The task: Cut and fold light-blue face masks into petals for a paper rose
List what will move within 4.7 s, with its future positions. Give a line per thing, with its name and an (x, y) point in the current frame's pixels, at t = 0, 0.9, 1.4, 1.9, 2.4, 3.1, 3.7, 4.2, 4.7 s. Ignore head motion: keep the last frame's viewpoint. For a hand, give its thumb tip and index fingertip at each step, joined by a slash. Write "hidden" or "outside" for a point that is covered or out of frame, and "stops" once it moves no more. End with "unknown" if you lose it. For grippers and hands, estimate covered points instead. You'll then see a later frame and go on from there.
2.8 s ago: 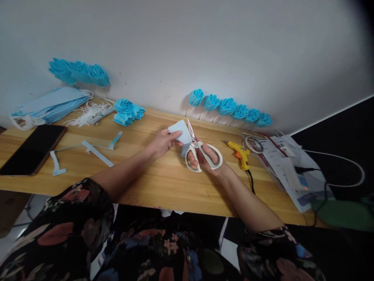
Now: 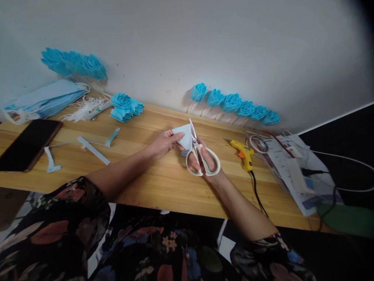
white-handled scissors: (199, 154) (215, 145) (216, 147) (226, 153) stops
folded light-blue mask pieces: (183, 137) (180, 137) (179, 137) (183, 136) (194, 139) (192, 151) (189, 142) (191, 142) (186, 142)
left hand: (186, 134)/(186, 137) (185, 133)/(181, 137) (186, 134)/(183, 135) (185, 131)/(182, 135) (185, 139)/(186, 138) (188, 136)/(192, 147) (188, 136)/(185, 140) (189, 139)/(187, 142) (183, 126)/(187, 143)
right hand: (201, 147)/(189, 134) (215, 144)/(212, 141) (210, 136)/(205, 138) (182, 137)/(184, 140) (195, 137)/(196, 145) (206, 137)/(204, 136) (204, 141)/(195, 131) (199, 136)/(199, 137) (191, 146)/(185, 143)

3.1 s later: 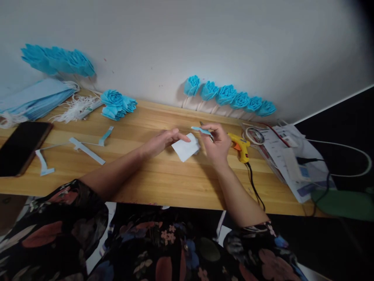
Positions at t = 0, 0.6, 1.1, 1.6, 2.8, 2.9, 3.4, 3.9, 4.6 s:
folded light-blue mask pieces: (187, 146) (184, 137) (185, 137) (180, 138) (186, 140) (184, 141) (186, 141) (186, 139) (195, 135)
left hand: (182, 131)/(187, 142) (182, 131)/(179, 135) (184, 134)/(182, 137) (176, 122)/(183, 138) (181, 134)/(184, 120) (182, 135)/(184, 120) (183, 130)/(186, 124) (185, 136)/(182, 136) (160, 107)/(181, 115)
right hand: (201, 131)/(199, 130) (198, 135)/(189, 126) (193, 131)/(194, 131) (186, 141)/(180, 139) (196, 133)/(195, 133) (190, 137)/(189, 137) (189, 134)/(191, 127) (189, 134)/(193, 124) (202, 126)/(201, 129)

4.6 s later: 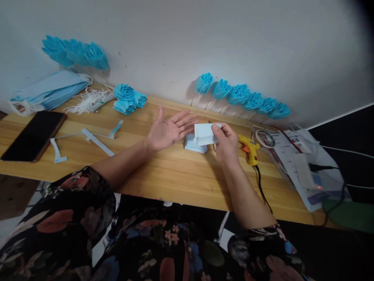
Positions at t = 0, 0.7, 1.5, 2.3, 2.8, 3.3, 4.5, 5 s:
folded light-blue mask pieces: (205, 133) (197, 134) (195, 136) (196, 136) (197, 136) (193, 139) (205, 128) (215, 122)
left hand: (173, 103)/(192, 112) (194, 130)/(190, 132) (197, 134)/(190, 137) (195, 135)/(186, 140) (196, 130)/(189, 138) (196, 133)/(188, 137) (199, 143)/(188, 151) unknown
right hand: (213, 125)/(212, 128) (201, 130)/(202, 129) (199, 131)/(198, 134) (203, 129)/(201, 134) (204, 130)/(201, 134) (198, 133)/(196, 136) (215, 123)/(211, 129) (225, 117)/(220, 124)

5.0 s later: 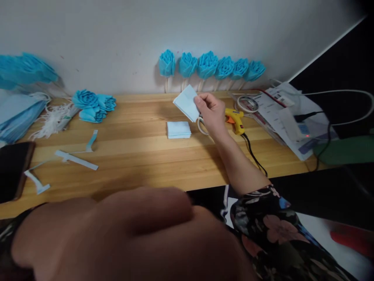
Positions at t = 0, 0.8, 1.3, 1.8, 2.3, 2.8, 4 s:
folded light-blue mask pieces: (188, 103) (178, 115) (177, 115) (177, 120) (170, 107) (176, 113) (182, 114)
right hand: (195, 94)/(194, 103) (184, 105)/(184, 111) (185, 106)/(183, 112) (180, 111)/(180, 117) (174, 119)/(181, 127) (186, 103)/(182, 110) (187, 105)/(185, 109)

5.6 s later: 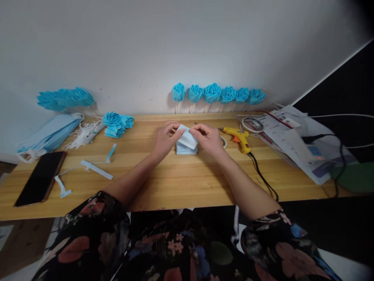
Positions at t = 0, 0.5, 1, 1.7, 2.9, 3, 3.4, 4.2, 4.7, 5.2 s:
folded light-blue mask pieces: (187, 137) (185, 134) (184, 136) (188, 134) (191, 132) (196, 126) (193, 130) (189, 138) (189, 141) (191, 134)
left hand: (183, 130)/(183, 131) (179, 127)/(178, 131) (181, 127)/(178, 130) (190, 136)/(180, 143) (181, 124)/(182, 124) (177, 122)/(181, 126) (178, 123)/(183, 127) (188, 134)/(187, 137) (187, 132)/(185, 137) (189, 137)/(181, 145)
right hand: (190, 130)/(189, 134) (192, 127)/(188, 132) (189, 130)/(189, 134) (194, 127)/(193, 131) (197, 124)/(196, 128) (201, 121)/(201, 125) (197, 125)/(198, 129) (191, 131)/(192, 135) (190, 131)/(192, 134) (197, 124)/(198, 129)

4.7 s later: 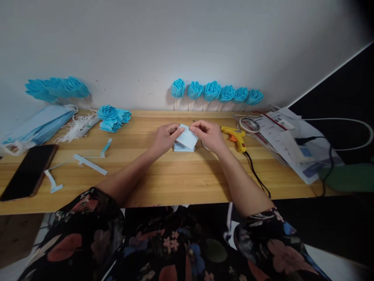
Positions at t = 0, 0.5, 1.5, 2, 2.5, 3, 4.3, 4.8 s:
left hand: (186, 129)/(183, 134) (187, 134)/(179, 142) (185, 169)/(188, 159) (185, 169)/(187, 162) (186, 164)/(191, 154) (185, 166)/(186, 160) (185, 166)/(184, 160) (178, 142)/(178, 133)
right hand: (189, 128)/(190, 131) (196, 121)/(196, 127) (183, 139)/(184, 142) (184, 137)/(184, 140) (185, 137)/(184, 140) (184, 137)/(184, 140) (186, 142)/(185, 142) (187, 141)/(187, 141)

